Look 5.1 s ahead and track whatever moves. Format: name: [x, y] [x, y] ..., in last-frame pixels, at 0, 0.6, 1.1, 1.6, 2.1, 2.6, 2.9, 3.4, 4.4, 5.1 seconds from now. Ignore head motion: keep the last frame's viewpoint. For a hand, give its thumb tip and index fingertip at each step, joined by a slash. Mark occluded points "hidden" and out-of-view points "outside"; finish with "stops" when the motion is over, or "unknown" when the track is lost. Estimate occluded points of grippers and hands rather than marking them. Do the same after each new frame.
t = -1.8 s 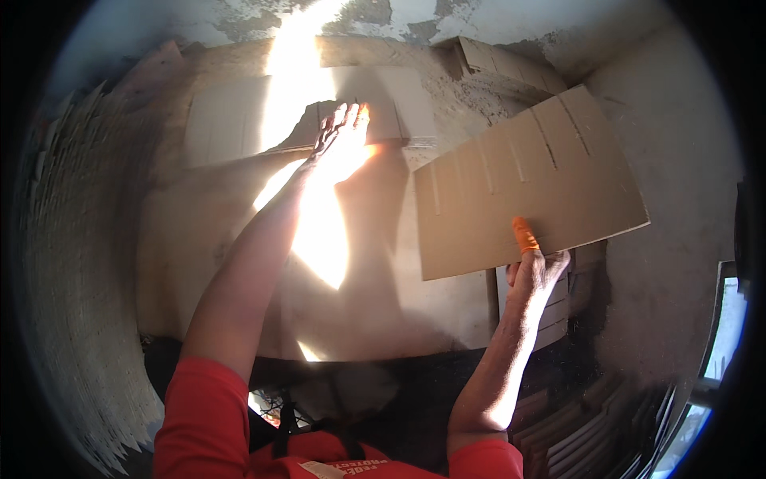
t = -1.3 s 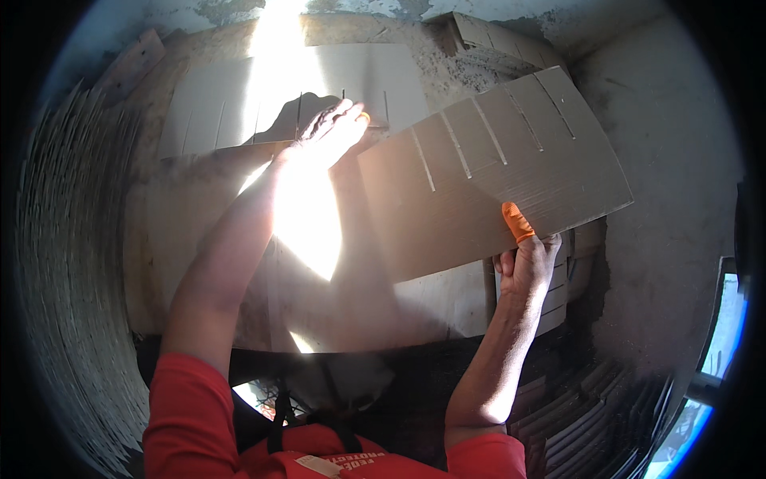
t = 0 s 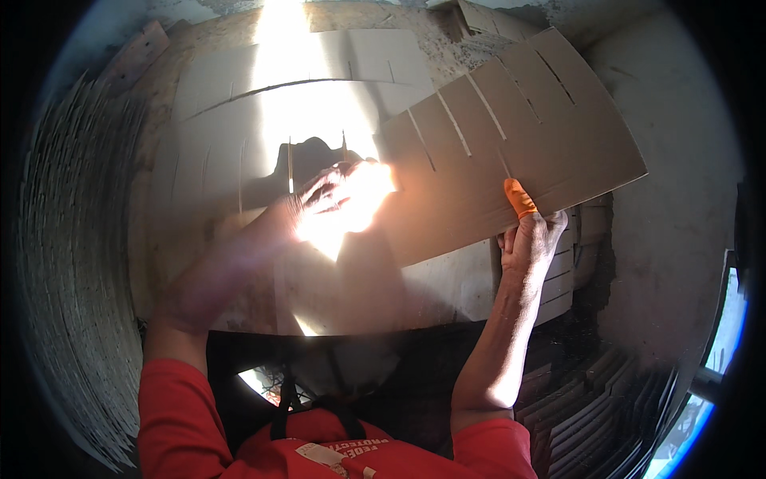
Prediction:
slotted cardboard sheet: [509, 150] [510, 149] [525, 141] [528, 139] [527, 141] [533, 137] [536, 135] [545, 135] [537, 134] [537, 130]
long slotted cardboard strip: [287, 150] [286, 162] [329, 216] [329, 216] [329, 216] [329, 216] [329, 216] [329, 216] hidden hidden
long slotted cardboard strip: [293, 57] [293, 57] [293, 57] [312, 75] [308, 79] [300, 75] [307, 93] [315, 118] [335, 193] [335, 193]
long slotted cardboard strip: hidden hidden hidden hidden hidden hidden hidden [330, 36] [309, 73] [328, 54]
left hand: [361, 193]/[365, 190] [349, 213]/[345, 213] [404, 133]/[376, 85] [364, 94]/[366, 91] [390, 84]/[397, 66] [381, 67]/[389, 36] [383, 100]/[396, 78] [400, 167]/[409, 146] [368, 84]/[372, 80] [394, 60]/[414, 44]
right hand: [508, 182]/[517, 198] [511, 180]/[516, 201] [510, 180]/[513, 201] [504, 185]/[507, 200] [505, 184]/[506, 196] [507, 182]/[508, 201] [506, 178]/[507, 201] [507, 179]/[503, 196] stops

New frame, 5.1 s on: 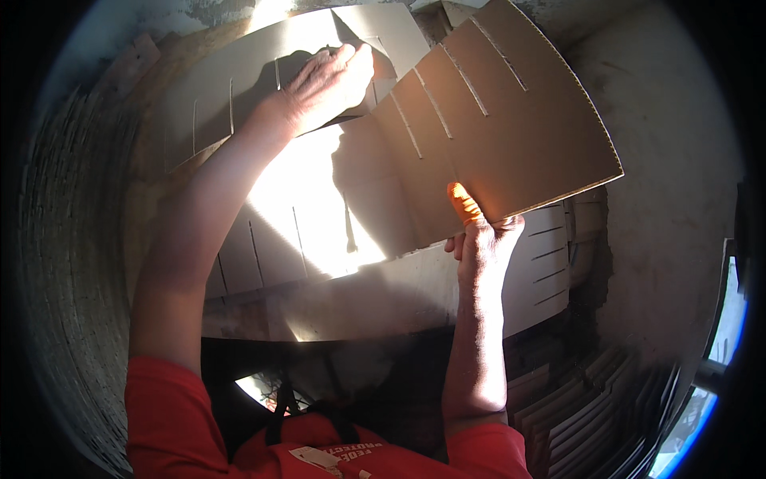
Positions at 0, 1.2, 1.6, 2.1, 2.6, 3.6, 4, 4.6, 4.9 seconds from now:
slotted cardboard sheet: [491, 134] [502, 143] [501, 143] [501, 132] [513, 125] [518, 127] [517, 126] [521, 133] [517, 128]
long slotted cardboard strip: [287, 78] [306, 203] [306, 203] [306, 203] [306, 203] hidden hidden hidden hidden
long slotted cardboard strip: hidden [288, 84] [282, 90] [303, 50] [294, 40] [289, 188] [314, 190] stops
long slotted cardboard strip: hidden hidden hidden hidden hidden [283, 65] [273, 79] [273, 85] [303, 40]
left hand: [352, 76]/[370, 58] [383, 132]/[370, 97] [335, 98]/[336, 94] [356, 64]/[368, 49] [365, 76]/[366, 78] [437, 289]/[429, 257] [347, 101]/[336, 71] [334, 73]/[334, 71] [334, 40]/[342, 34]
right hand: [460, 188]/[457, 200] [497, 220]/[488, 220] [495, 228]/[482, 218] [461, 201]/[470, 226] [467, 196]/[467, 216] [495, 212]/[493, 208] [500, 211]/[499, 219] [506, 220]/[497, 227] [485, 210]/[488, 213]

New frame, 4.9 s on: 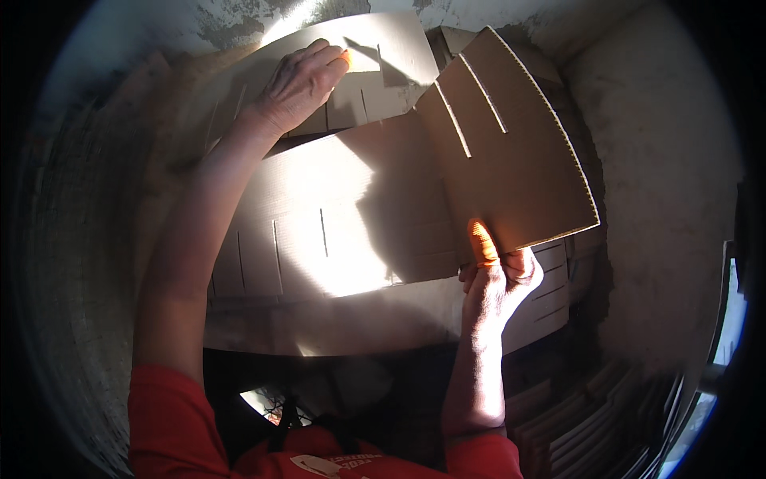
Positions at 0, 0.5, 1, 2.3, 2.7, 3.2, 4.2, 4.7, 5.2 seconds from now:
slotted cardboard sheet: [503, 150] [518, 145] [525, 153] [522, 160] [533, 155] [536, 156] [560, 190] [542, 267] [458, 264]
long slotted cardboard strip: hidden hidden hidden hidden hidden hidden hidden [294, 395] [275, 357]
long slotted cardboard strip: hidden hidden hidden hidden hidden hidden hidden [301, 377] [269, 313]
long slotted cardboard strip: [308, 224] [308, 224] [308, 224] [308, 224] [308, 224] [308, 224] [308, 224] [308, 224] [282, 274]
long slotted cardboard strip: [311, 216] [311, 216] [311, 216] [311, 216] [311, 216] [311, 216] [311, 216] [311, 216] [292, 249]
long slotted cardboard strip: [305, 72] [324, 52] [312, 86] hidden hidden hidden hidden [331, 299] [290, 244]
long slotted cardboard strip: hidden hidden hidden [265, 109] [305, 56] [331, 47] [274, 113] [348, 183] [341, 179]
left hand: [334, 71]/[341, 65] [380, 67]/[378, 69] [406, 148]/[411, 149] [328, 81]/[319, 85] [344, 53]/[368, 34] [432, 70]/[430, 72] [404, 177]/[434, 163] [329, 377]/[320, 250] [204, 322]/[206, 280]
right hand: [475, 229]/[478, 232] [473, 226]/[477, 237] [495, 228]/[512, 217] [520, 246]/[528, 245] [508, 247]/[525, 236] [506, 250]/[516, 237] [488, 296]/[576, 257] [591, 208]/[592, 138] [469, 116]/[463, 109]

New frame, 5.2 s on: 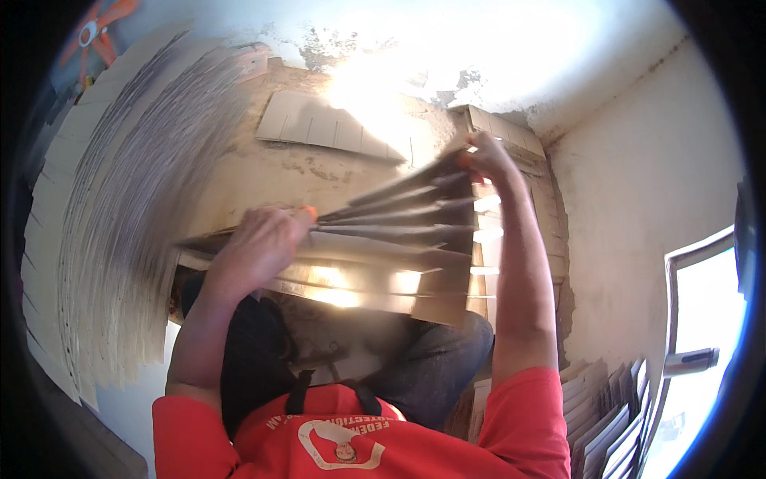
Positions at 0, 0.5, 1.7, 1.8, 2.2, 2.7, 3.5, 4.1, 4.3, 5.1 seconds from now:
slotted cardboard sheet: [455, 239] [439, 230] [471, 231] [471, 231] [471, 231] [471, 231] hidden hidden hidden hidden
long slotted cardboard strip: [329, 287] [310, 279] [347, 282] [347, 282] [347, 282] [365, 284] [334, 288] stops
long slotted cardboard strip: [335, 251] [318, 255] [338, 250] [338, 250] [338, 250] [329, 243] [318, 255] [311, 257] [311, 258] [330, 262]
long slotted cardboard strip: [341, 234] [323, 234] [327, 225] stops
long slotted cardboard strip: [347, 222] [321, 216] [311, 194] stops
long slotted cardboard strip: [353, 213] [326, 202] [280, 164] stops
long slotted cardboard strip: [353, 204] [322, 186] [281, 144] [281, 144] [281, 144] [281, 144] [281, 144] [281, 144] [281, 144] [268, 157]
slotted cardboard sheet: [509, 275] [509, 275] [502, 268] [502, 268] [506, 262] [569, 205] [484, 200] [478, 196] [472, 198] [467, 191]
left hand: [290, 245]/[306, 213] [167, 264]/[147, 245] [136, 244]/[139, 227] [136, 246]/[138, 228] [164, 252]/[158, 224] [380, 288]/[381, 268] [388, 279]/[390, 268] [389, 280]/[390, 268] [391, 278]/[392, 267] [356, 158]/[355, 147]
right hand: [468, 154]/[464, 151] [427, 296]/[436, 272] [480, 323]/[495, 290] [484, 319]/[491, 293] [497, 311]/[505, 285] [593, 252]/[620, 202] [539, 242]/[553, 177] [532, 237]/[544, 173] [525, 240]/[535, 174] [525, 243]/[526, 173]

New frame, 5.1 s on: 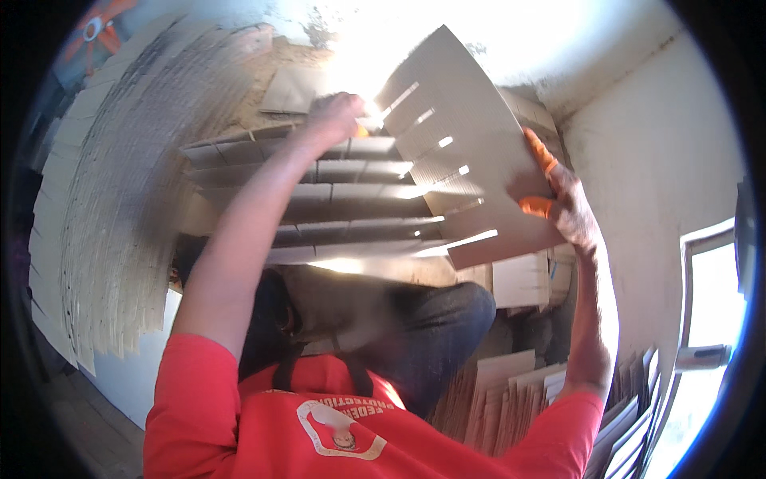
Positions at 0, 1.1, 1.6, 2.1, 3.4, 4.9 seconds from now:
long slotted cardboard strip: [275, 151] [275, 151] [275, 151] [284, 136] [279, 130] [297, 134]
long slotted cardboard strip: [275, 133] [272, 122] [277, 121] [288, 106] [288, 106] [279, 123]
slotted cardboard sheet: [467, 156] [436, 153] [434, 163] [438, 164] [430, 167] [418, 166]
left hand: [356, 125]/[355, 114] [363, 114]/[364, 107] [356, 132]/[361, 132] [383, 137]/[383, 123] [364, 126]/[365, 119] [332, 114]/[337, 110]
right hand: [526, 207]/[524, 134] [484, 207]/[475, 134] [488, 234]/[479, 179] [485, 238]/[478, 169] [470, 256]/[467, 233] [470, 249]/[464, 206]

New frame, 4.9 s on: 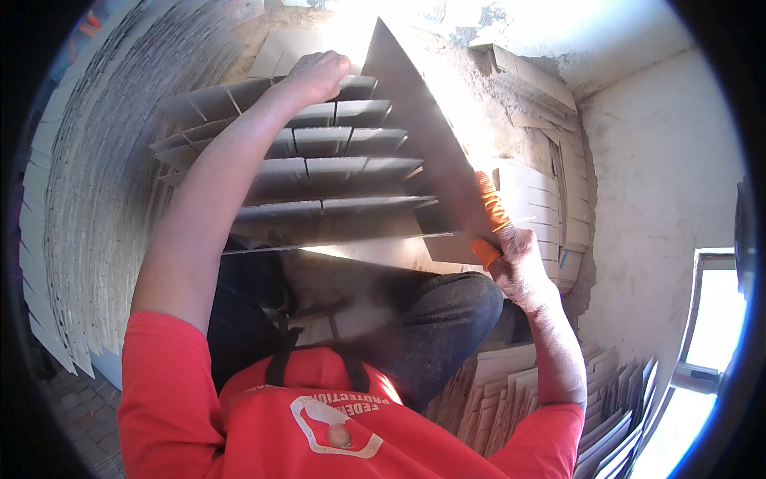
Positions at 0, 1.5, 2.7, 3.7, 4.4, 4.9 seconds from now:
long slotted cardboard strip: [323, 243] [323, 243] [325, 231] [287, 230] [296, 230] [300, 233]
slotted cardboard sheet: [529, 216] [528, 231] [542, 143] [420, 132] [396, 137] [360, 158]
left hand: [326, 82]/[331, 77] [460, 150]/[465, 106] [343, 250]/[349, 218] [354, 228]/[352, 221] [358, 230]/[357, 222] [357, 236]/[360, 215]
right hand: [481, 245]/[477, 197] [493, 277]/[516, 248] [622, 232]/[676, 170] [513, 196]/[526, 93] [471, 217]/[473, 132] [486, 198]/[495, 166]

